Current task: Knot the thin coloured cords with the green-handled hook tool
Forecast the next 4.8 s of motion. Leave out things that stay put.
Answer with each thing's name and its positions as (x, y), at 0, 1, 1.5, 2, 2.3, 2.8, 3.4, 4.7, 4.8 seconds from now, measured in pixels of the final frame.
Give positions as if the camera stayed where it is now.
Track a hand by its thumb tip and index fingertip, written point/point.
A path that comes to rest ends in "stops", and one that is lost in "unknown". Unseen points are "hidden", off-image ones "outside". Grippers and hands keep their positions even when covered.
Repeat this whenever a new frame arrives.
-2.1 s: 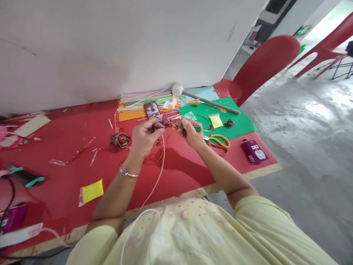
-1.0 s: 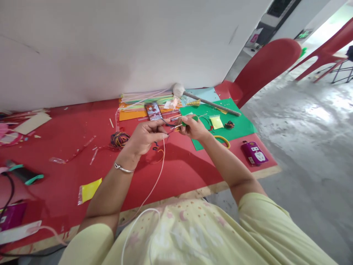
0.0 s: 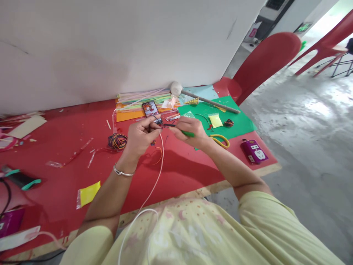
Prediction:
green-handled hook tool: (187, 133) (190, 134) (179, 127) (179, 127) (178, 129) (176, 135) (176, 135) (178, 136) (180, 137)
left hand: (163, 131)/(161, 117) (160, 135)/(162, 129) (165, 128)/(162, 118) (164, 128)/(161, 117) (164, 127)/(160, 117) (164, 125)/(161, 118) (162, 130)/(161, 122) stops
right hand: (170, 132)/(176, 137) (176, 136)/(174, 140) (176, 118)/(169, 129) (179, 117)/(166, 123) (174, 121)/(166, 129) (171, 127)/(165, 132) (167, 140)/(164, 132) (168, 140)/(167, 134) (169, 139)/(169, 134)

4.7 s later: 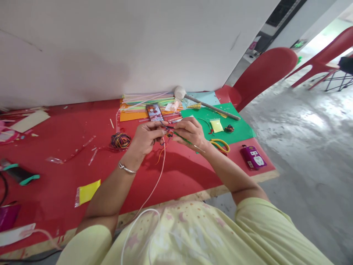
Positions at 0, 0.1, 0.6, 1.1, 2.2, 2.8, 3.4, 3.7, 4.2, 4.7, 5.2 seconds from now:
green-handled hook tool: (183, 138) (184, 139) (195, 131) (179, 130) hidden (178, 134) (180, 133) (188, 133) (193, 132) (194, 133) (186, 135)
knotted multicoloured cord: (166, 132) (165, 132) (167, 135) (166, 128) (168, 132) (165, 130) (164, 135) (164, 138) (166, 141) (166, 142) (166, 137)
left hand: (169, 132)/(167, 124) (168, 132)/(167, 124) (168, 134)/(168, 129) (166, 124)/(163, 115) (170, 134)/(171, 123) (167, 130)/(160, 111) (164, 136)/(164, 117) (161, 138)/(165, 121) (163, 140)/(169, 122) (162, 140)/(170, 126) (166, 137)/(167, 121)
right hand: (173, 141)/(171, 135) (173, 140)/(173, 136) (182, 130)/(181, 138) (179, 121)/(168, 117) unknown

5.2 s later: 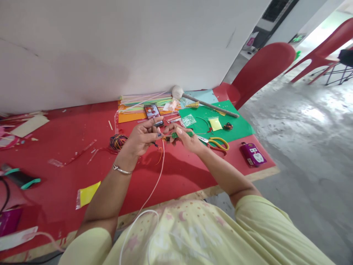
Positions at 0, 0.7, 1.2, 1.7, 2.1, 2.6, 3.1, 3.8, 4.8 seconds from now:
green-handled hook tool: (183, 134) (183, 131) (182, 127) (180, 126) (180, 126) (181, 126) (180, 126) (179, 127) (181, 133)
knotted multicoloured cord: (164, 137) (163, 131) (164, 134) (165, 134) (165, 134) (165, 134) (165, 134) (164, 135) (160, 130)
right hand: (176, 129)/(168, 138) (177, 121)/(174, 136) (179, 119)/(171, 132) (175, 119)/(178, 129) (175, 120)/(177, 130) (174, 119)/(178, 129) (173, 119)/(177, 128) (172, 122)/(174, 130) (168, 129)/(176, 138)

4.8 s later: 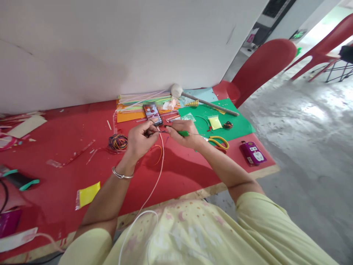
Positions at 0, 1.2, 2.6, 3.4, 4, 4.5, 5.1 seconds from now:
green-handled hook tool: (180, 132) (171, 138) (173, 134) (178, 134) (187, 133) (175, 129) (183, 137)
knotted multicoloured cord: (159, 130) (159, 133) (160, 131) (158, 131) (159, 138) (162, 128) (157, 136)
left hand: (159, 133)/(160, 123) (159, 133)/(160, 119) (161, 124)/(158, 113) (156, 134)/(158, 122) (155, 135)/(159, 127) (162, 127)/(159, 115) (155, 137)/(160, 128)
right hand: (167, 129)/(175, 138) (161, 145)/(160, 134) (168, 124)/(162, 132) (168, 138)/(164, 133) (174, 131)/(171, 139) (172, 122)/(162, 124) (171, 140)/(168, 136)

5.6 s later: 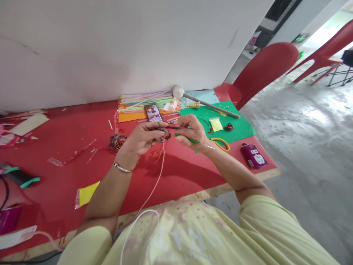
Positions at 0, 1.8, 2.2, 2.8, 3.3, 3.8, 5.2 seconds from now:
green-handled hook tool: (189, 138) (188, 135) (179, 127) (150, 101) (154, 101) (148, 101) (159, 112)
knotted multicoloured cord: (165, 136) (160, 137) (166, 130) (147, 118) (147, 113) (143, 113) (152, 123)
left hand: (166, 135)/(166, 125) (160, 136)/(161, 126) (169, 132)/(167, 124) (143, 103)/(143, 109) (144, 101)/(141, 110) (139, 101)/(135, 111) (152, 109)/(151, 112)
right hand: (176, 141)/(172, 137) (177, 135)/(174, 136) (173, 118)/(163, 124) (156, 116)/(155, 115) (166, 106)/(168, 98) (167, 104)/(170, 103) (160, 100)/(157, 122)

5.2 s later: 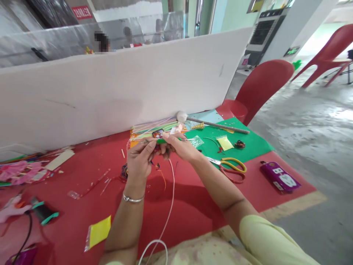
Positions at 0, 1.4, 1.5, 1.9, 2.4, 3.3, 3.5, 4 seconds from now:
green-handled hook tool: (163, 141) (177, 139) (177, 142) (175, 137) (175, 138) (170, 137) (171, 139) (172, 142)
knotted multicoloured cord: (157, 152) (157, 144) (157, 144) (155, 148) (156, 145) (156, 151) (157, 153) (157, 155)
left hand: (156, 140)/(156, 142) (156, 141)/(156, 136) (157, 140)/(156, 134) (158, 140)/(156, 135) (159, 142)/(156, 134) (160, 146)/(157, 138) (159, 148)/(158, 143) (158, 150)/(159, 146)
right hand: (163, 132)/(162, 150) (164, 135)/(163, 148) (163, 136)/(162, 147) (166, 131)/(162, 143) (166, 129)/(163, 143) (167, 128)/(167, 141) (166, 131)/(170, 142) (168, 137)/(169, 143)

